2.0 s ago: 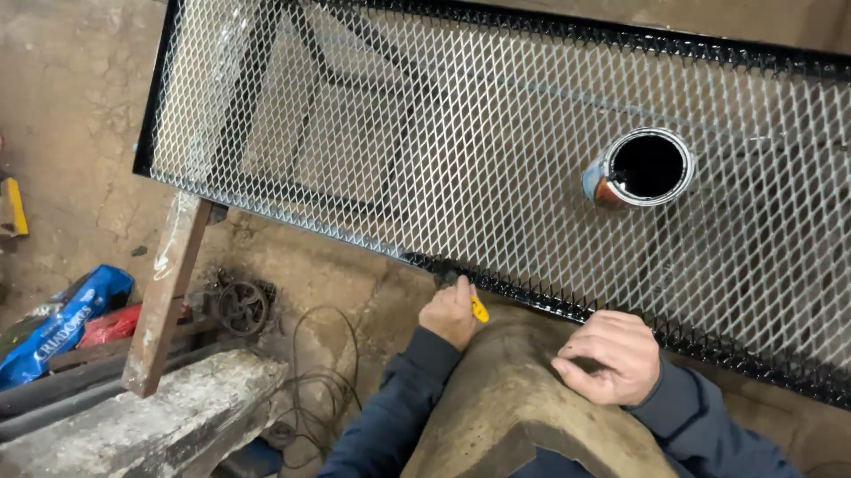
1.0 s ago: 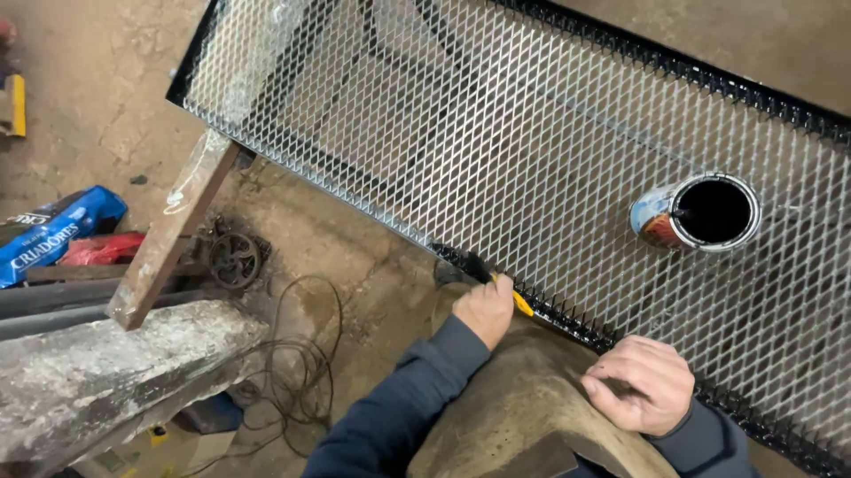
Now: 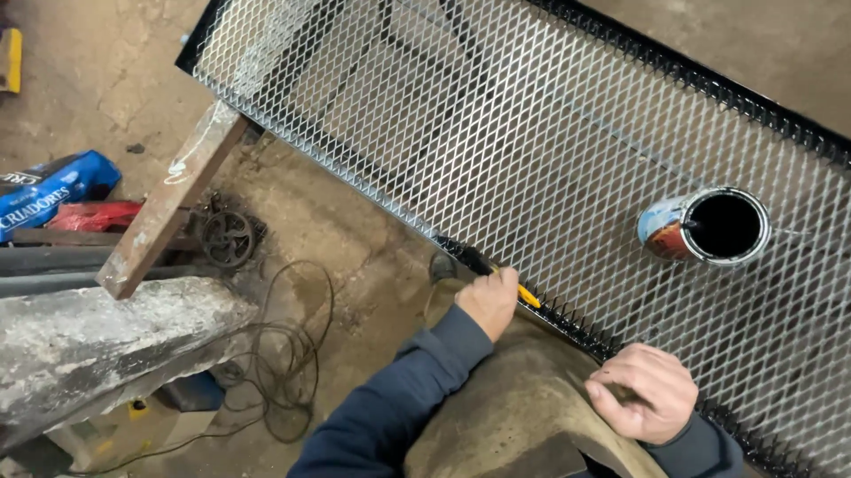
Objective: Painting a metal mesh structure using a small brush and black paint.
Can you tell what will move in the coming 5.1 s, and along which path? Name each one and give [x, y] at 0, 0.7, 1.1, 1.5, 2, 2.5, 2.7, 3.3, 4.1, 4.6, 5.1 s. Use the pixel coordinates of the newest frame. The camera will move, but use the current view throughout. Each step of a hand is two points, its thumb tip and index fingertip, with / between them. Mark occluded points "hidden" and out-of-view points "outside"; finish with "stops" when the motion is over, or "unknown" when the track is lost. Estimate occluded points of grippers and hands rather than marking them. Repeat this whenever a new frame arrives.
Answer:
small yellow-handled paintbrush: [499, 276] [498, 268] [486, 277] [487, 271] [511, 289] [510, 308] [449, 263] [444, 257] [464, 281] [416, 237] [408, 229]
left hand: [503, 281]/[501, 285] [498, 276]/[498, 279] [485, 277]/[487, 278] [487, 277]/[488, 278] [505, 294]/[504, 289] [515, 313]/[517, 298] [459, 267]/[458, 258] [463, 261]/[460, 257] [473, 283]/[464, 280] [435, 240]/[427, 243] [425, 231]/[413, 234]
right hand: [588, 376]/[599, 376] [589, 373]/[600, 373] [586, 385]/[598, 386] [590, 381]/[601, 380] [590, 377]/[601, 378] [577, 375]/[587, 375] [575, 375]/[586, 373] [570, 372]/[582, 371] [560, 355]/[573, 358] [563, 351]/[573, 353] [568, 349]/[581, 352]

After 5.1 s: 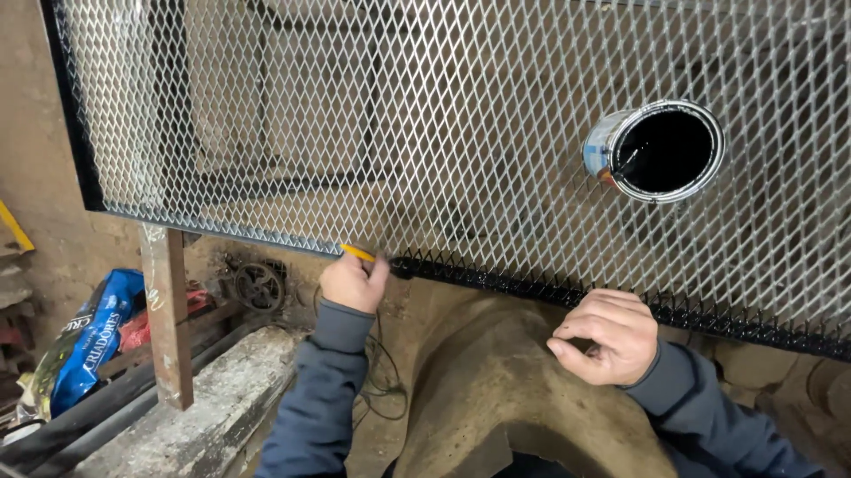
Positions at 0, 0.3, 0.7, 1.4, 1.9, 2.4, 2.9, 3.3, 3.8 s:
small yellow-handled paintbrush: [371, 258] [378, 258] [390, 267] [585, 140] [581, 119] [581, 121] [535, 133] [394, 208] [318, 263]
left hand: [387, 252]/[379, 258] [393, 250]/[382, 255] [399, 262]/[390, 268] [573, 154]/[578, 123] [572, 129]/[578, 114] [574, 131]/[580, 112] [528, 125]/[528, 120] [362, 218]/[378, 203] [309, 261]/[315, 256]
right hand: [550, 337]/[564, 333] [550, 336]/[562, 333] [547, 340]/[561, 335] [563, 346]/[579, 343] [575, 350]/[590, 349] [580, 345]/[595, 344] [583, 344]/[598, 341] [553, 347]/[565, 341] [503, 346]/[514, 342]

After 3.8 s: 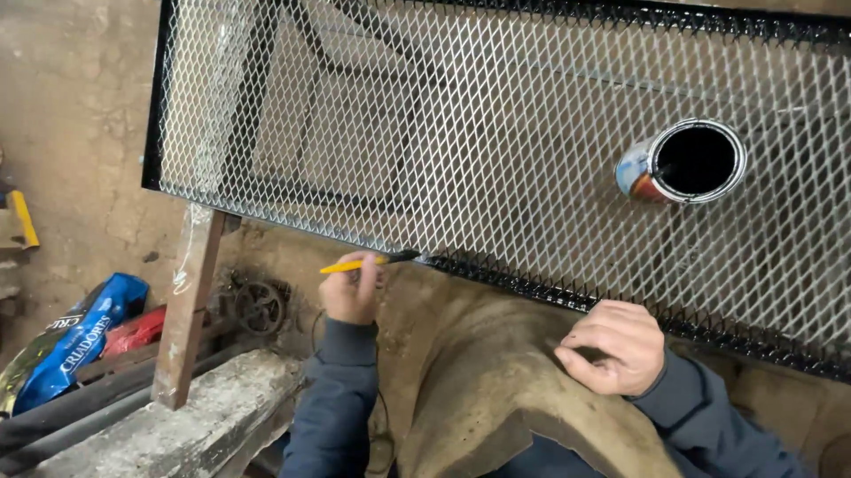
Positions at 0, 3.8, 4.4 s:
small yellow-handled paintbrush: [374, 260] [407, 255] [405, 242]
left hand: [368, 257]/[371, 254] [418, 250]/[414, 248] [412, 239]/[405, 242]
right hand: [559, 345]/[571, 343] [746, 293]/[771, 287] [603, 333]/[596, 320]

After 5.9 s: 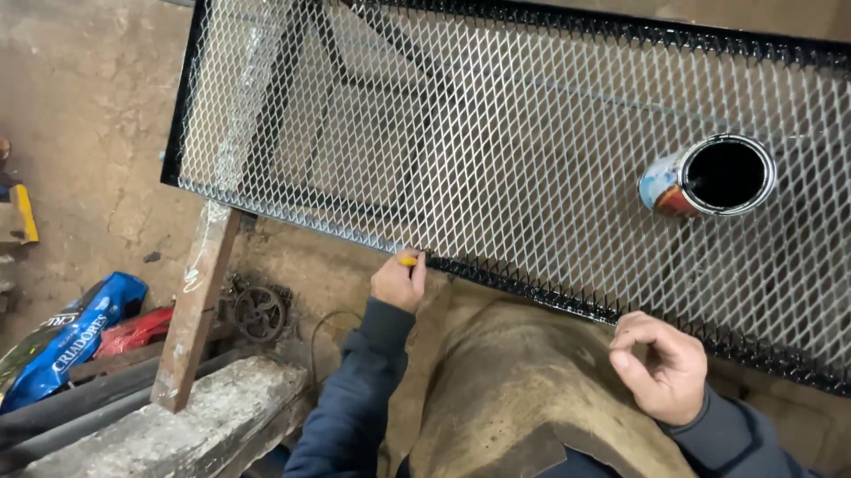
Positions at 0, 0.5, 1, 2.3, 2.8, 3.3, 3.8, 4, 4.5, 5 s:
small yellow-handled paintbrush: [414, 262] [437, 293] [437, 292] [474, 287] [487, 293] [420, 265] [450, 288] [407, 270] [408, 269] [422, 293]
left hand: [423, 256]/[419, 253] [439, 291]/[436, 275] [442, 295]/[443, 276] [474, 298]/[472, 274] [485, 302]/[479, 280] [430, 267]/[424, 264] [456, 286]/[454, 277] [418, 273]/[412, 260] [424, 268]/[417, 263] [424, 291]/[420, 291]

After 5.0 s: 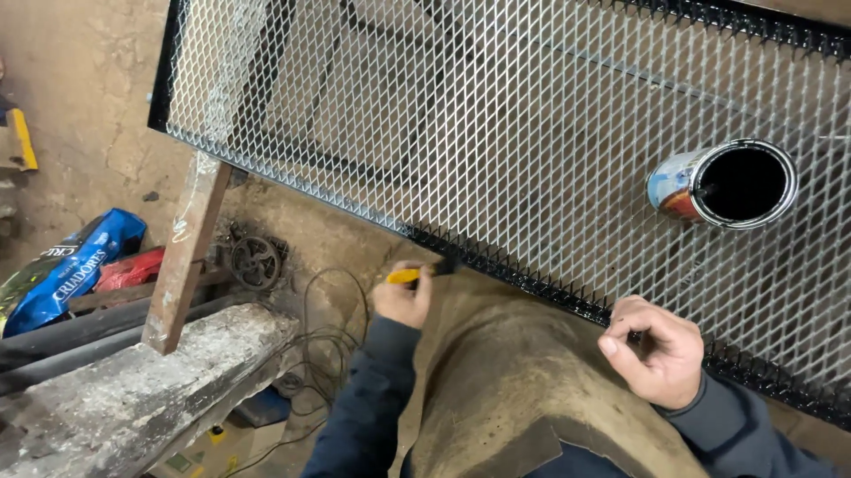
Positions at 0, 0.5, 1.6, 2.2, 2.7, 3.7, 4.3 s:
small yellow-handled paintbrush: [422, 271] [401, 257] [422, 306] [400, 274] [478, 254] [326, 235] [344, 159]
open can of black paint: [729, 185] [729, 185] [729, 185] [729, 185] [729, 185] [486, 131] [468, 114]
left hand: [423, 269]/[420, 268] [399, 256]/[395, 254] [431, 305]/[431, 297] [407, 273]/[405, 264] [470, 257]/[475, 245] [328, 239]/[325, 230] [333, 174]/[330, 155]
right hand: [604, 336]/[615, 336] [599, 330]/[610, 330] [616, 330]/[624, 331] [627, 339]/[636, 336] [660, 246]/[769, 184] [491, 167]/[550, 87] [472, 217]/[526, 155]

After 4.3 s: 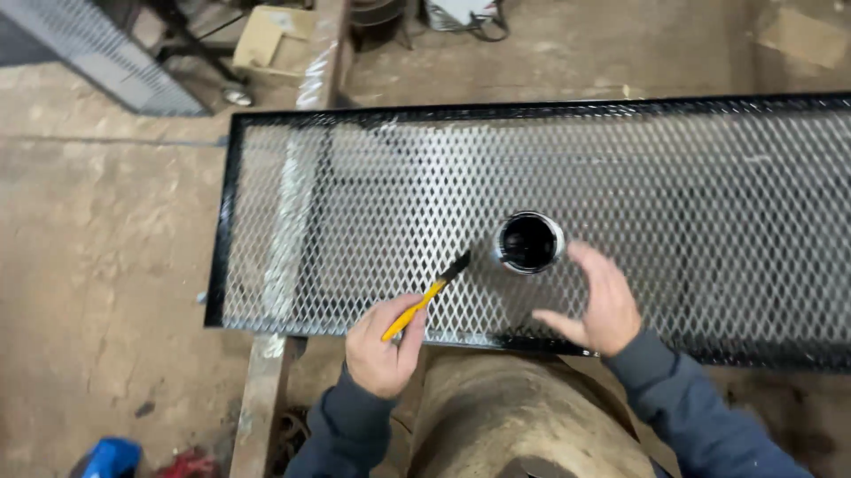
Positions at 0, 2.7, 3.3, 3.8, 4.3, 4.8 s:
small yellow-handled paintbrush: [427, 296] [441, 323] [457, 318] [481, 321] [481, 333] [485, 324]
left hand: [419, 312]/[413, 296] [437, 319]/[435, 319] [464, 312]/[457, 315] [486, 319]/[479, 319] [491, 330]/[483, 328] [495, 322]/[490, 322]
right hand: [540, 314]/[579, 250] [766, 374]/[774, 368] [606, 374]/[621, 371] [602, 377]/[618, 376] stops

